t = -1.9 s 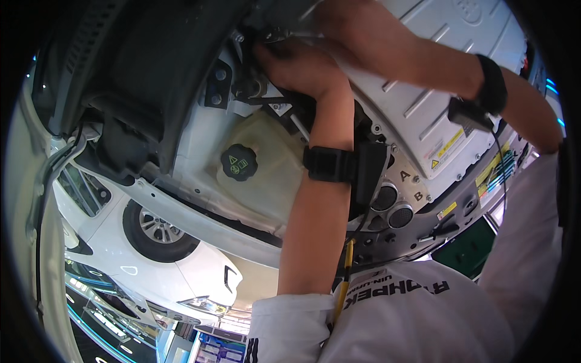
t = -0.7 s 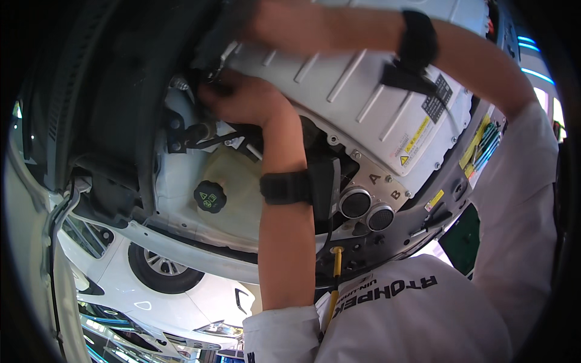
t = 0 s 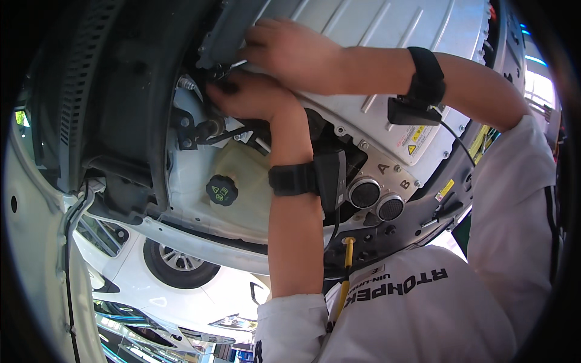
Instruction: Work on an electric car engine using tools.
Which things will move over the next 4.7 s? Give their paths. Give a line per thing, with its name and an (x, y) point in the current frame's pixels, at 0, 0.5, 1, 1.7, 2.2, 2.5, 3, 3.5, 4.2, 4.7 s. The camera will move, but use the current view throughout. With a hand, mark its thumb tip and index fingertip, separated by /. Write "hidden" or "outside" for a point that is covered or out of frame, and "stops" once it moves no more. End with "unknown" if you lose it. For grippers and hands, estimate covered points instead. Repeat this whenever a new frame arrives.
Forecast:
ratchet wrench with black handle: (238, 64) (218, 31) (211, 31) (216, 35) (210, 42) (222, 31) (227, 45) (227, 32) (233, 25) (205, 47)
left hand: (219, 70)/(224, 58) (221, 58)/(195, 61) (229, 57)/(204, 56) (194, 41)/(198, 29) (187, 51)/(189, 41) (199, 48)/(198, 39) (201, 46)/(205, 39) (204, 45)/(197, 40) (203, 44)/(199, 31) (183, 59)/(185, 43)
right hand: (270, 66)/(251, 59) (251, 39)/(236, 29) (237, 30)/(227, 19) (234, 32)/(227, 26) (231, 40)/(222, 31) (242, 24)/(240, 15) (253, 34)/(241, 25) (253, 45)/(248, 35) (251, 18)/(246, 7) (224, 39)/(215, 32)

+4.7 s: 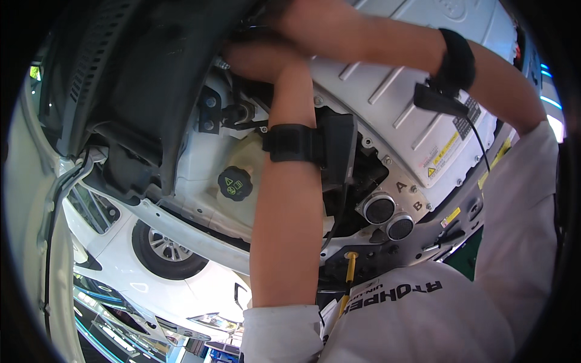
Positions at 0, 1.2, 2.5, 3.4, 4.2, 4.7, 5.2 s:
ratchet wrench with black handle: (259, 25) hidden hidden hidden outside outside outside
left hand: (231, 31)/(235, 17) (263, 8)/(268, 1) (251, 23)/(244, 21) (254, 16)/(238, 13) (284, 6)/outside outside outside
right hand: (281, 22)/(272, 12) (319, 15)/(313, 5) (304, 14)/(290, 5) outside outside outside outside

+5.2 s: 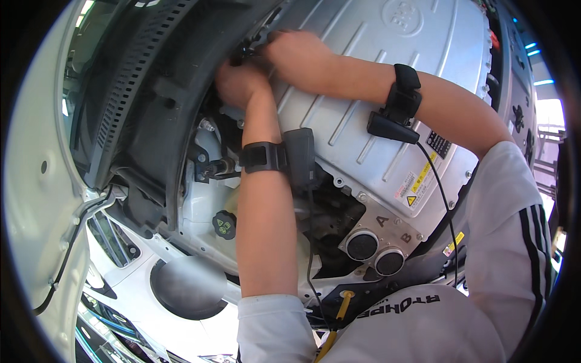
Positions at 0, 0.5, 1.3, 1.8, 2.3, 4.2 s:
ratchet wrench with black handle: (260, 50) (268, 48) hidden hidden (270, 33) (277, 41)
left hand: (253, 55)/(237, 58) (251, 59)/(243, 62) (250, 54)/(235, 63) (259, 50)/(248, 52) (259, 54)/(246, 57) (258, 53)/(246, 60)
right hand: (284, 57)/(280, 56) (293, 46)/(285, 41) (283, 56)/(274, 42) (291, 43)/(287, 29) (287, 35)/(285, 27) (290, 43)/(291, 35)

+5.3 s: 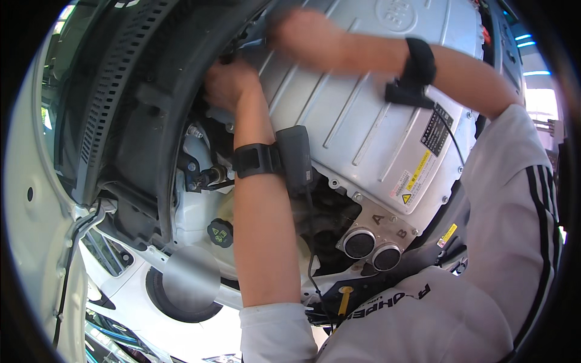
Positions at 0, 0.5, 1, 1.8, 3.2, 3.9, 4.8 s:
ratchet wrench with black handle: (260, 41) (272, 48) (261, 37) (257, 61) (515, 246) hidden (278, 4)
left hand: (242, 48)/(228, 56) (245, 51)/(228, 56) (242, 50)/(227, 55) (245, 46)/(228, 54) (331, 328)/(333, 326) (441, 160)/(427, 150) (260, 41)/(249, 43)
right hand: (284, 40)/(283, 34) (283, 41)/(283, 34) (291, 34)/(284, 27) (283, 75)/(280, 66) (516, 256)/(516, 244) unknown

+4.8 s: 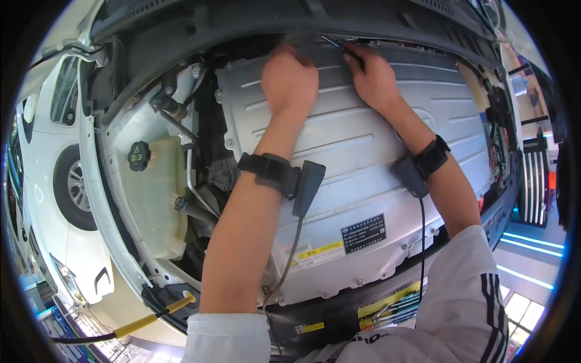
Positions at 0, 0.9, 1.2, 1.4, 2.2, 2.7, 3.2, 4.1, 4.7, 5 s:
ratchet wrench with black handle: (340, 47) (340, 46) (332, 59) (350, 45) (330, 54) (353, 41) (331, 57) (325, 58) (317, 53) (323, 49)
left hand: (299, 58)/(292, 53) (313, 39)/(295, 29) (316, 42)/(296, 28) (319, 40)/(298, 28) (316, 38)/(306, 30) (318, 41)/(308, 36) (315, 42)/(296, 32) (305, 43)/(288, 31) (301, 41)/(287, 30) (306, 43)/(287, 33)
right hand: (350, 54)/(345, 43) (352, 52)/(347, 40) (346, 66)/(344, 54) (356, 60)/(356, 48) (340, 68)/(342, 51) (349, 56)/(355, 40) (341, 64)/(345, 48) (336, 63)/(336, 51) (338, 58)/(328, 36) (339, 68)/(332, 47)

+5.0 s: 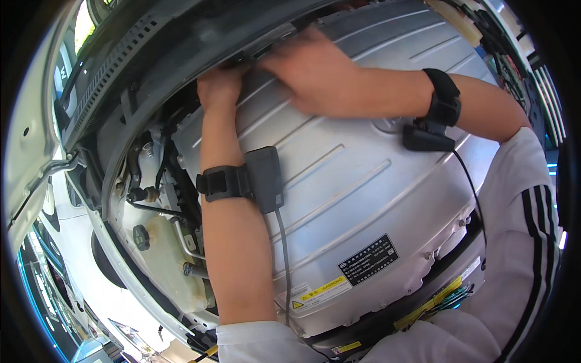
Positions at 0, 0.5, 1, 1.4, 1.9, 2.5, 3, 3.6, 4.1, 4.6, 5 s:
ratchet wrench with black handle: (261, 64) (272, 43) (247, 52) (261, 56) (269, 51) (272, 43) (295, 55) (288, 40) (277, 51) (337, 27) (325, 30)
left hand: (253, 61)/(232, 59) (251, 62)/(233, 61) (245, 61)/(228, 60) (247, 60)/(230, 55) (247, 61)/(232, 57) (256, 59)/(248, 55) (253, 57)/(254, 53) (261, 56)/(253, 53) (251, 42)/(244, 44) (215, 59)/(209, 60) (238, 51)/(219, 49)
right hand: (289, 75)/(270, 56) (289, 40)/(281, 33) (295, 72)/(285, 65) (299, 57)/(293, 48) (304, 72)/(301, 62) (308, 54)/(301, 42) (306, 51)/(300, 38) (302, 50)/(298, 36) (282, 58)/(281, 42) (343, 30)/(329, 20) (335, 34)/(320, 22)

